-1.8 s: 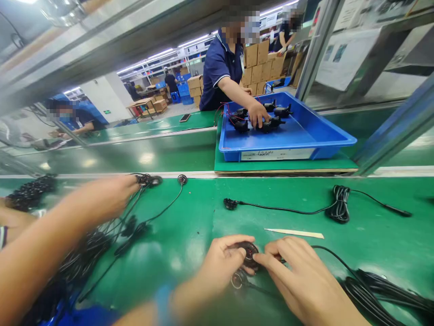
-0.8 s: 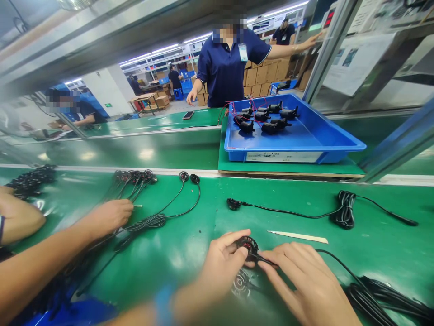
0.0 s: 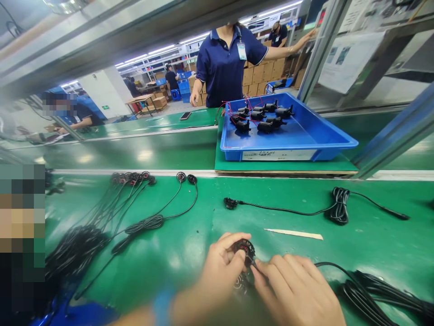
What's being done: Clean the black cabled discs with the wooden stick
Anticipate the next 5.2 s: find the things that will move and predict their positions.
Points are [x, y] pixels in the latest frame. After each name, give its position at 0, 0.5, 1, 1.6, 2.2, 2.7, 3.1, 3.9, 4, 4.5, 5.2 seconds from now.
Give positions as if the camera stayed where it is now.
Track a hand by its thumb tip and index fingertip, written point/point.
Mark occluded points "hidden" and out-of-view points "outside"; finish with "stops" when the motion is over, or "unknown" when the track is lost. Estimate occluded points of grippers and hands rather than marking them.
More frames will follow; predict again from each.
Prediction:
black cabled disc: [243, 252] [246, 253] [247, 256] [246, 260] [244, 256] [240, 258] [243, 258] [239, 263] [239, 263] [246, 274] [249, 262]
left hand: [251, 252]/[255, 239] [251, 253]/[257, 241] [254, 259]/[259, 243] [249, 256]/[258, 248] [249, 260]/[253, 247] [252, 261]/[249, 256] [252, 261]/[250, 254] [251, 270]/[246, 261] [252, 270]/[248, 262] [251, 276]/[254, 275] [251, 285]/[252, 285]
right hand: [261, 268]/[262, 276] [261, 269]/[263, 277] [264, 270]/[265, 282] [262, 265]/[262, 276] [263, 263]/[259, 268] [260, 269]/[258, 275] [268, 262]/[264, 277] [270, 275]/[255, 276] [269, 275]/[254, 274] [276, 279]/[263, 284] [272, 286]/[258, 288]

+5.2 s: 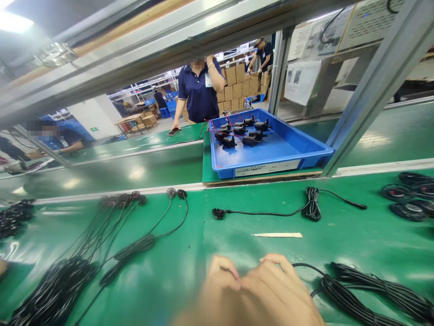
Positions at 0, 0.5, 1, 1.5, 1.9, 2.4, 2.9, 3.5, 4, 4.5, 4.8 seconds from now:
black cabled disc: [232, 268] [234, 260] [232, 257] [232, 256] [234, 263] [234, 260] [232, 258] [234, 260] [234, 261] [233, 262] [233, 265]
pointed wooden stick: [278, 235] [278, 235] [271, 236] [260, 256] [253, 260] [264, 241] [253, 253] [254, 254] [267, 238] [252, 259] [246, 255]
left hand: [236, 291]/[239, 292] [240, 274]/[233, 242] [231, 261]/[235, 235] [243, 273]/[238, 238] [249, 277]/[240, 244] [245, 270]/[241, 244] [242, 267]/[239, 242] [244, 271]/[241, 243] [245, 272]/[241, 244] [249, 278]/[244, 245] [251, 279]/[248, 249]
right hand: [252, 287]/[241, 292] [247, 263]/[245, 276] [278, 234]/[272, 237] [260, 259]/[254, 257] [254, 266]/[246, 260] [262, 252]/[251, 248] [269, 257]/[247, 249] [267, 261]/[246, 254] [265, 242]/[264, 239] [249, 259]/[243, 262] [245, 258]/[239, 266]

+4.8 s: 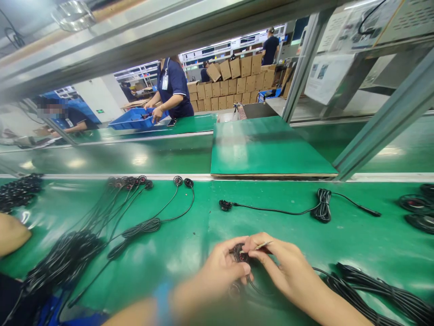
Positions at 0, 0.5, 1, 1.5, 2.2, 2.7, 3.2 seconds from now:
black cabled disc: [241, 254] [243, 251] [242, 251] [242, 252] [230, 262] [230, 262] hidden
black cabled disc: [225, 206] [225, 206] [225, 206] [225, 206] [227, 208] [229, 215] [238, 238]
pointed wooden stick: [258, 247] [272, 240] [266, 244] [259, 251] [271, 232] stops
left hand: [259, 270]/[256, 242] [257, 265]/[252, 237] [255, 263]/[249, 235] [258, 267]/[250, 237] [233, 208]/[229, 198] [236, 221]/[238, 212] [242, 255]/[234, 219]
right hand: [256, 250]/[249, 257] [264, 244]/[263, 243] [259, 247]/[257, 245] [261, 250]/[254, 250] [305, 221]/[288, 210] [342, 237]/[339, 229] [255, 241]/[249, 232]

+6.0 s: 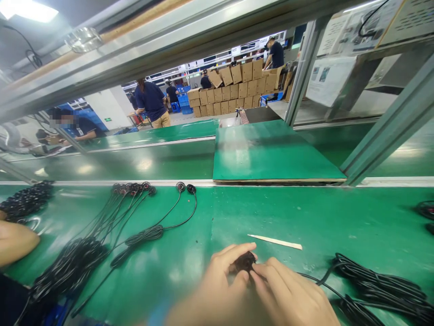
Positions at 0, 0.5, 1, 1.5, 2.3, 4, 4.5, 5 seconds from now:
black cabled disc: [245, 263] [238, 258] [235, 261] [240, 266] [239, 257] [237, 245] stops
pointed wooden stick: [276, 241] [276, 241] [276, 241] [276, 241] [276, 241] hidden hidden [263, 269]
left hand: [253, 273]/[258, 248] [246, 270]/[246, 248] [251, 265]/[246, 258] [247, 266]/[255, 267] [250, 261]/[246, 244] [252, 260]/[241, 230] stops
right hand: [263, 277]/[257, 274] [259, 272]/[254, 271] [261, 278]/[251, 277] [264, 277]/[256, 279] [261, 261]/[258, 269] unknown

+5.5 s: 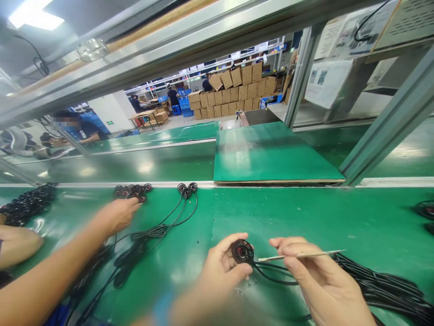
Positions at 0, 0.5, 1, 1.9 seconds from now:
black cabled disc: [242, 253] [245, 257] [245, 259] [248, 264]
pointed wooden stick: [301, 255] [284, 281] [259, 293] [273, 261]
left hand: [259, 271]/[247, 237] [262, 281]/[253, 243] [254, 273]/[253, 244] [264, 282]/[261, 251]
right hand: [289, 258]/[285, 257] [268, 275]/[265, 273] [262, 285]/[251, 287] [265, 260]/[260, 261]

